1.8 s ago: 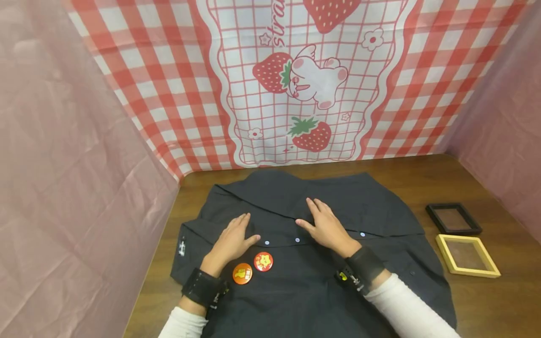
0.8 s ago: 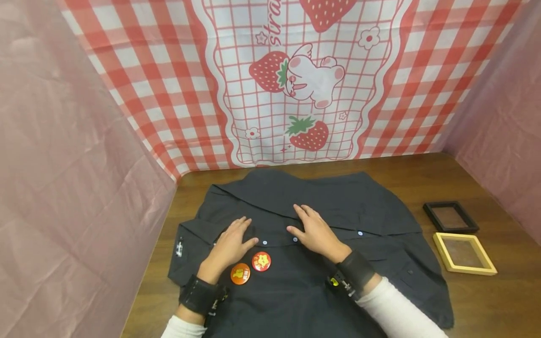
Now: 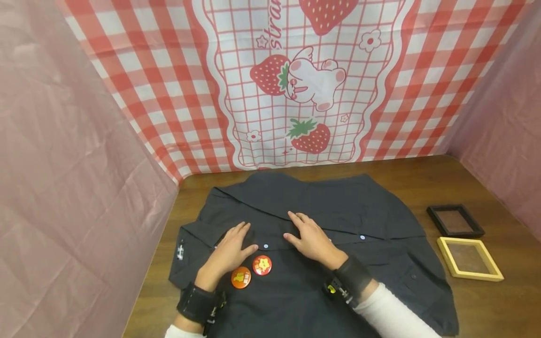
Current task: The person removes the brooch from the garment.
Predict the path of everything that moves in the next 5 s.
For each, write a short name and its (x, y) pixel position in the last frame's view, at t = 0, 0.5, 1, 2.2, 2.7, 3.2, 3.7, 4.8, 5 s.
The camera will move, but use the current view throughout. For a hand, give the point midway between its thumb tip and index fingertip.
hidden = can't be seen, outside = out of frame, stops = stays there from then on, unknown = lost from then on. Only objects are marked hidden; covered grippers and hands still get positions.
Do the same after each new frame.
left hand: (259, 235) (260, 236) (262, 238) (265, 243) (266, 247) (266, 252) (266, 256) (266, 263) (265, 263)
right hand: (291, 223) (288, 225) (285, 228) (279, 236) (276, 242) (275, 247) (274, 253) (270, 261) (270, 261)

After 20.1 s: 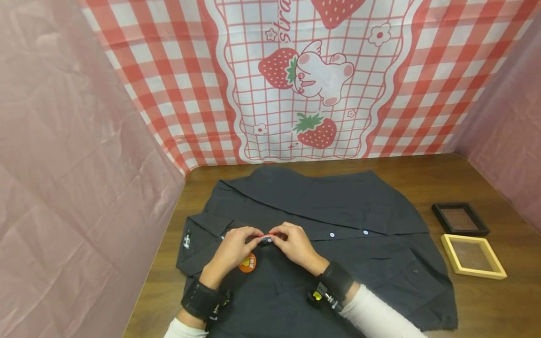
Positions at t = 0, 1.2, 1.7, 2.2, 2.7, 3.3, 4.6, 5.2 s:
left hand: (268, 238) (271, 231) (271, 229) (270, 226) (271, 226) (274, 230) stops

